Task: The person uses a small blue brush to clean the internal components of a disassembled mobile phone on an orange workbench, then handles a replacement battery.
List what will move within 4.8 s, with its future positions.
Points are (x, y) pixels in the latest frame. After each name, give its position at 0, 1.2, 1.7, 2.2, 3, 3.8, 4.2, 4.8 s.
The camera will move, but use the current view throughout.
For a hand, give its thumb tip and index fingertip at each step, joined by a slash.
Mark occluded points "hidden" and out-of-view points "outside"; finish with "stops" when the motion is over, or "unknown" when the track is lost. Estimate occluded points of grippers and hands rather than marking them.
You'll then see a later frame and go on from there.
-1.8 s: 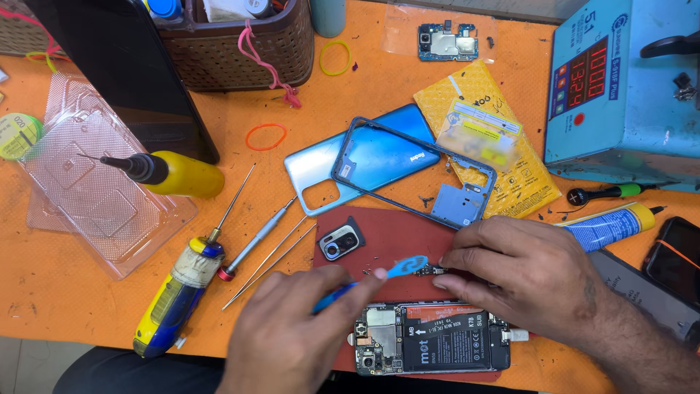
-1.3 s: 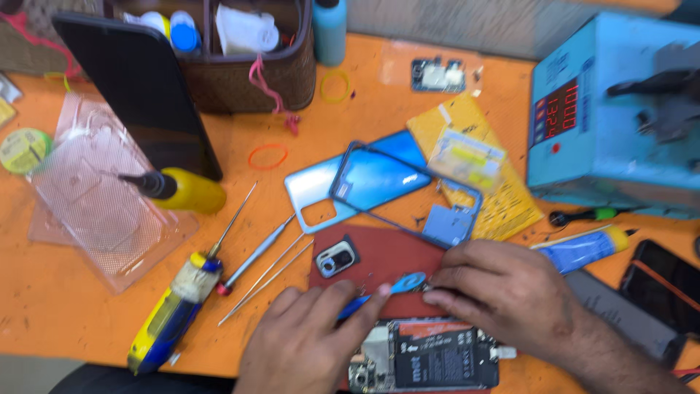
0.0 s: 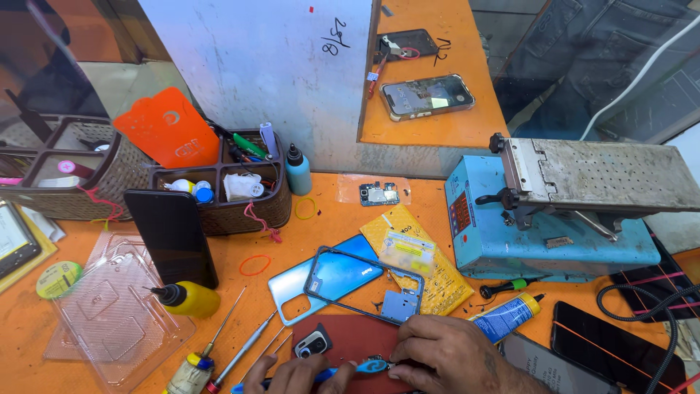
left hand: (338, 371)/(342, 364) outside/(355, 369) (347, 381)/(348, 374) outside/(343, 367) outside/(348, 359) outside/(351, 356) outside/(351, 362) outside/(355, 364)

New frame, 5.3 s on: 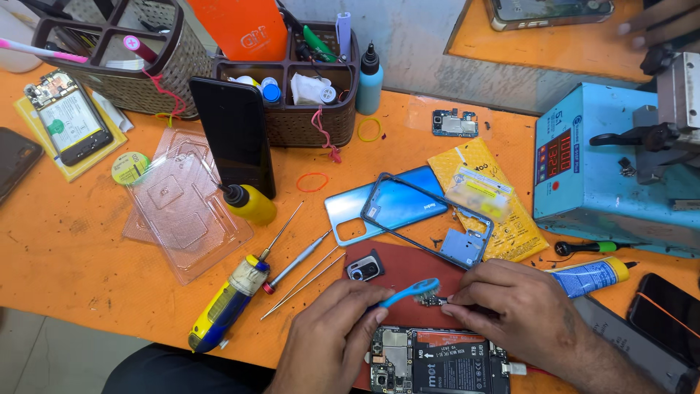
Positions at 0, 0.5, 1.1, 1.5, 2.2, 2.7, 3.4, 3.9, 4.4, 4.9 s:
blue toothbrush: (378, 305) (390, 285) (388, 282) (397, 285) (377, 296) (377, 311) (385, 314) (384, 313) (381, 310) (381, 308)
left hand: (381, 314)/(385, 296) (393, 288)/(393, 279) (390, 286)/(390, 276) (398, 291)/(400, 278) (378, 319)/(400, 295) (393, 322)/(407, 304) (400, 320)/(413, 310) (404, 312)/(405, 307) (399, 309)/(408, 301) (381, 321)/(413, 292)
right hand: (451, 315)/(459, 301) (451, 315)/(458, 301) (448, 314)/(457, 299) (449, 316)/(458, 298) (453, 312)/(457, 299) (455, 319)/(461, 305) (454, 318)/(467, 305) (454, 321)/(468, 310) (483, 310)/(468, 291) outside/(450, 389)

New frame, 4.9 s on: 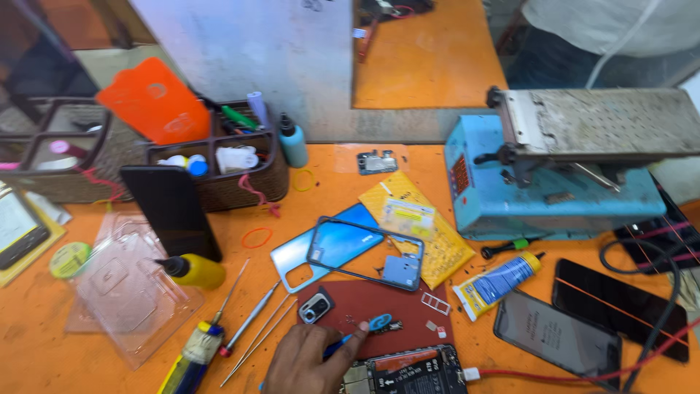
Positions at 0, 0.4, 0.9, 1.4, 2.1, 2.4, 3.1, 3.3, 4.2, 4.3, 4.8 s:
blue toothbrush: (335, 347) (334, 348) (331, 350) (326, 342) (331, 347) (337, 350) (336, 353) (338, 353) (317, 348) (322, 353) (329, 347)
left hand: (338, 361)/(361, 325) (349, 370)/(360, 329) (344, 368)/(356, 330) (340, 373)/(354, 327) (336, 367)/(358, 328) (343, 366)/(361, 333) (349, 359)/(361, 339) (348, 360)/(360, 339) (322, 366)/(342, 329) (327, 373)/(349, 337) (322, 375)/(354, 332)
right hand: outside outside (401, 345)/(397, 325) (397, 332)/(399, 318) (397, 334)/(400, 322) (399, 333)/(405, 323) (398, 339)/(405, 325) (399, 337)/(404, 325) (402, 341)/(400, 326) (397, 338)/(398, 321) (394, 336)/(396, 314)

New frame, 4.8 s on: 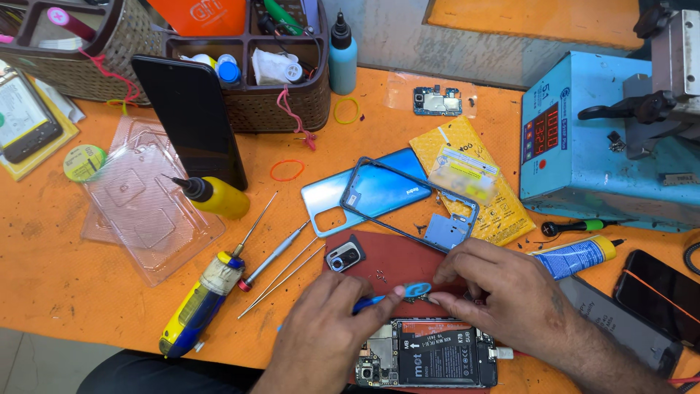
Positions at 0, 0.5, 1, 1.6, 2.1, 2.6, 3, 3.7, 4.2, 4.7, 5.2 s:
left hand: (352, 332)/(394, 294) (360, 333)/(397, 300) (367, 333)/(396, 302) (352, 326)/(385, 294) (357, 330)/(398, 297) stops
right hand: (437, 306)/(443, 283) (437, 307)/(446, 285) (439, 306)/(448, 286) (438, 306)/(446, 287) (442, 308)/(438, 294) (440, 315)/(440, 300) stops

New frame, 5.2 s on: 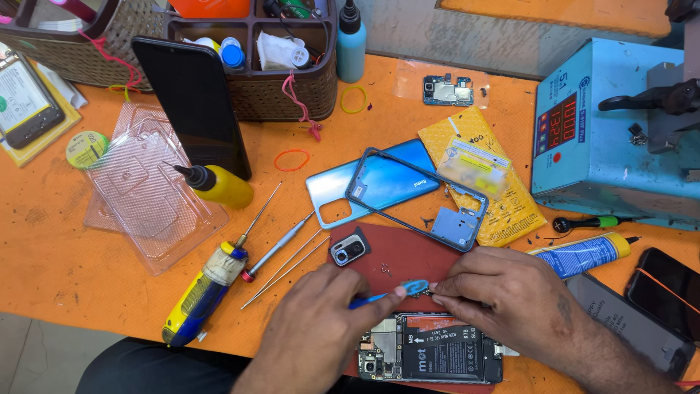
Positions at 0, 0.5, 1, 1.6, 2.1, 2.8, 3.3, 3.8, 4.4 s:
blue toothbrush: (363, 302) (359, 289) (372, 295) (359, 307) (376, 298) (385, 302) (368, 298) (305, 286) (304, 291)
left hand: (358, 324)/(395, 298) (368, 309)/(399, 276) (358, 324)/(401, 288) (358, 330)/(397, 301) (360, 326)/(408, 289) (386, 323)/(421, 297) (362, 318)/(400, 292) (313, 295)/(317, 263) (367, 327)/(357, 286)
right hand: (443, 306)/(445, 293) (445, 308)/(444, 294) (445, 309)/(442, 293) (444, 307)/(448, 294) (445, 304)/(455, 291) (446, 306)/(459, 281) (443, 305)/(449, 289) (458, 295)/(447, 275) outside/(466, 327)

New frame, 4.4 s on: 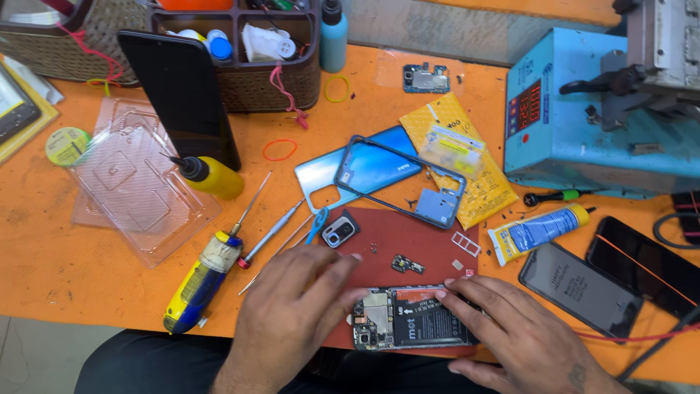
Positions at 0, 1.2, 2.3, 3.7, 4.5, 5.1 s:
opened phone with exposed battery: (416, 317) (435, 319) (445, 284) stops
left hand: (359, 296)/(348, 259) (389, 326)/(399, 300) (403, 290)/(398, 271) stops
right hand: (456, 367)/(449, 294) (480, 348)/(464, 312) (441, 275)/(432, 274) (433, 268)/(426, 266) stops

